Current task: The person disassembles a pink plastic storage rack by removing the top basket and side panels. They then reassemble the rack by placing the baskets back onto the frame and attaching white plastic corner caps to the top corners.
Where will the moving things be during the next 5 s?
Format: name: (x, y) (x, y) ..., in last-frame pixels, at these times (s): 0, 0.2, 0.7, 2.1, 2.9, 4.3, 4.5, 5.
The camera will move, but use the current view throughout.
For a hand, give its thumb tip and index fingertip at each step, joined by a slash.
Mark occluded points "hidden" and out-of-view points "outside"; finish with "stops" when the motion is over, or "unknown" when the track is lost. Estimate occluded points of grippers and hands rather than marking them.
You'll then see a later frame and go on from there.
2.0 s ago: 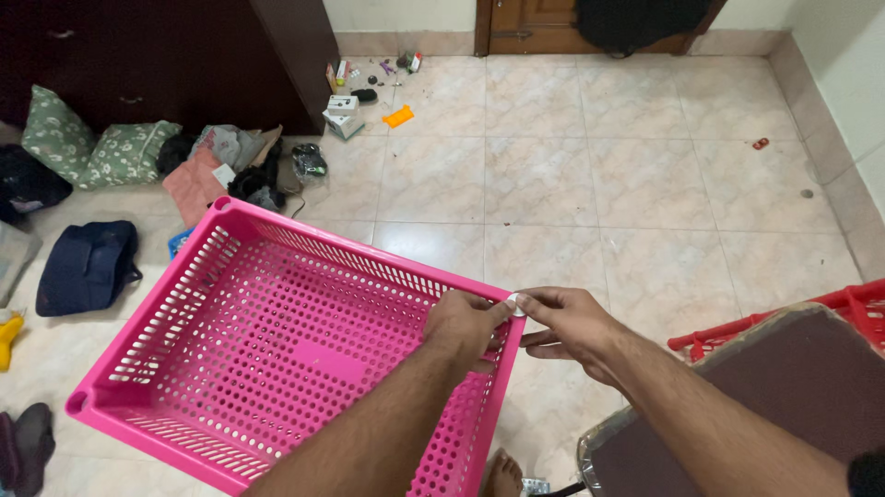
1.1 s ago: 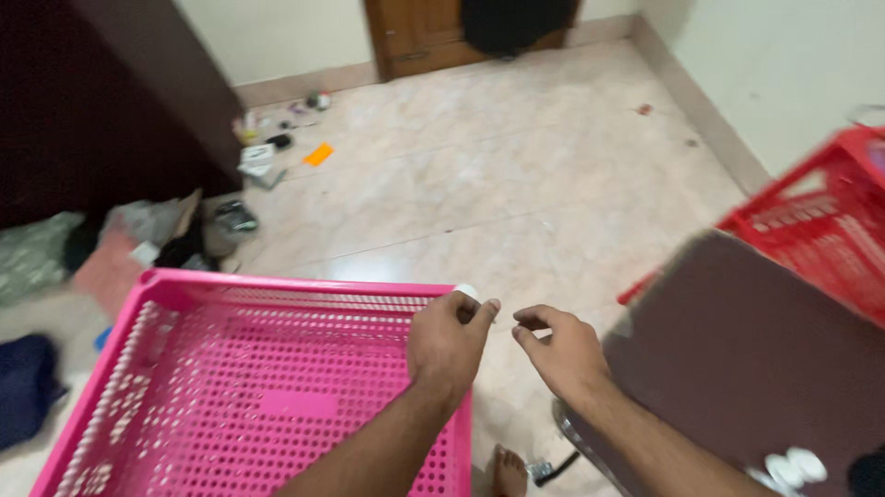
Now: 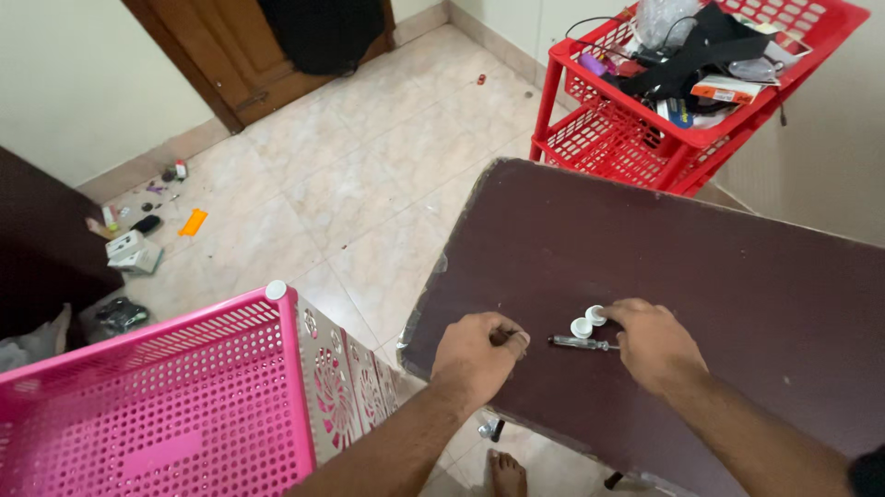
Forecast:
white plastic corner cap: (596, 315) (599, 314) (622, 324) outside outside outside outside outside
left hand: (525, 341)/(519, 343) (534, 336)/(529, 339) (524, 343)/(519, 344) outside outside outside outside outside
right hand: (622, 339)/(601, 310) (619, 336)/(602, 312) (621, 326)/(625, 318) outside outside outside outside outside

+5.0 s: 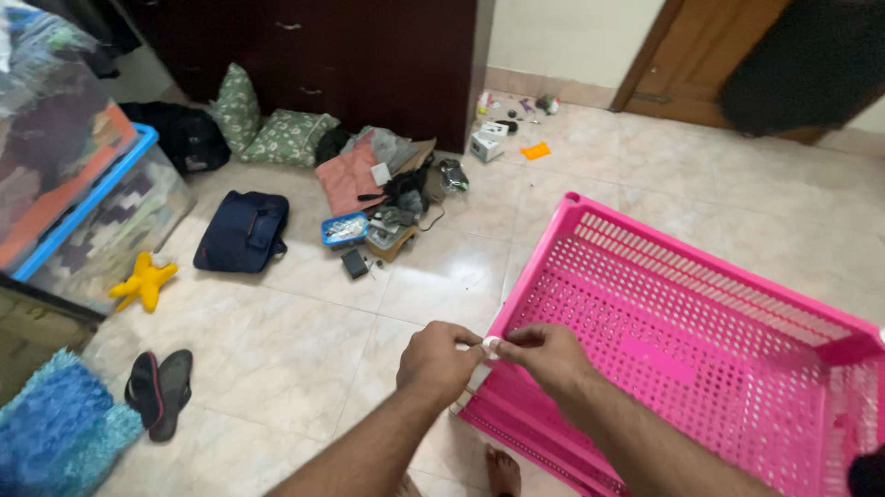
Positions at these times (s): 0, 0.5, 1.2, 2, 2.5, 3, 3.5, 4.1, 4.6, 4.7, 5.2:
pink plastic storage rack: (664, 356) (664, 356) (664, 356) (664, 356) (664, 356) (664, 356) (664, 356) (602, 352) (619, 343) (633, 346) (658, 371)
white plastic corner cap: hidden hidden outside outside outside outside (802, 422) hidden hidden hidden hidden
left hand: (485, 354)/(480, 347) (638, 388)/(619, 338) outside outside outside outside (734, 376)/(706, 369) (478, 326)/(456, 294) (494, 393)/(462, 369) (522, 424)/(481, 400) (578, 470)/(554, 479)
right hand: (499, 347)/(505, 345) (660, 396)/(658, 386) outside outside outside outside (768, 424)/(754, 393) outside/(677, 472) (751, 468)/(738, 460) (780, 448)/(761, 433) (736, 443)/(761, 401)

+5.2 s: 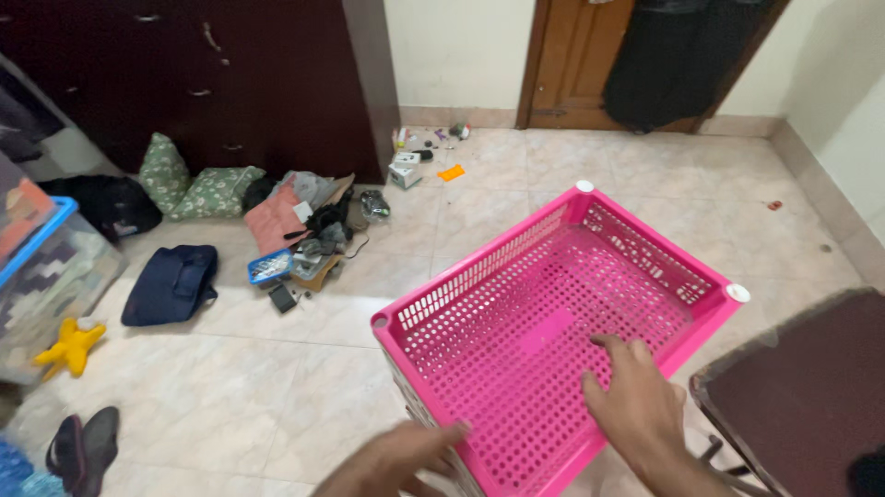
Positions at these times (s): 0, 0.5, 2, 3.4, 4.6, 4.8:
pink plastic storage rack: (546, 338) (532, 347) (555, 357) stops
white plastic corner cap: hidden (592, 467) (424, 451) (386, 463) (376, 466) (375, 469)
left hand: (458, 426)/(452, 446) (398, 364)/(362, 319) (405, 437)/(409, 437) (413, 446)/(414, 435) (419, 442)/(425, 434) (421, 441)/(421, 432)
right hand: (588, 377)/(605, 339) (556, 461)/(582, 448) (441, 442)/(443, 419) (430, 446)/(437, 435) (422, 459)/(423, 448) (430, 457)/(432, 446)

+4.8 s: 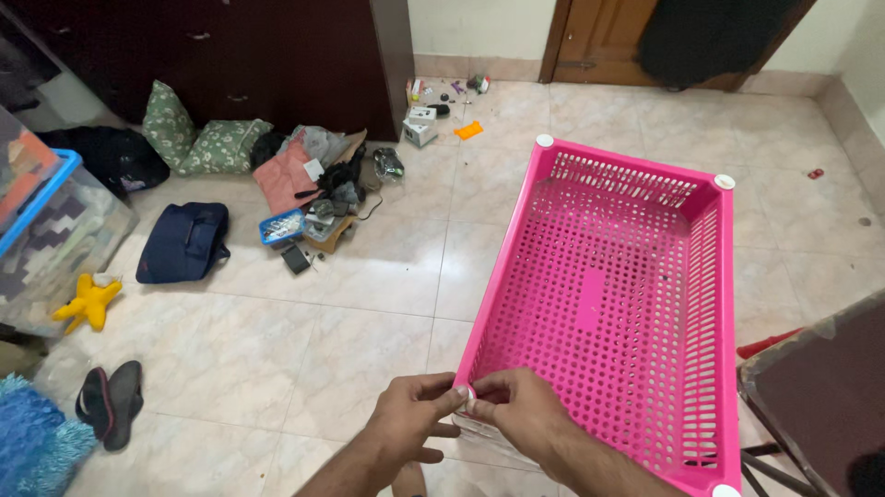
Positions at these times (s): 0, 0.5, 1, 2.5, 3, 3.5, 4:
pink plastic storage rack: (602, 311) (602, 311) (593, 307) (536, 279) (525, 267) (540, 268) (537, 273)
white plastic corner cap: (466, 396) (480, 399) (450, 202) stops
left hand: (464, 389)/(458, 382) (464, 391)/(441, 386) (468, 386)/(467, 408) (425, 305)/(408, 315) (407, 262)/(389, 254) (422, 267)/(407, 253) (430, 262)/(415, 250)
right hand: (470, 406)/(469, 396) (560, 363)/(569, 333) (674, 415)/(664, 408) (633, 423)/(621, 416) (634, 442)/(623, 442) (611, 432)/(599, 431) (592, 417)/(588, 396)

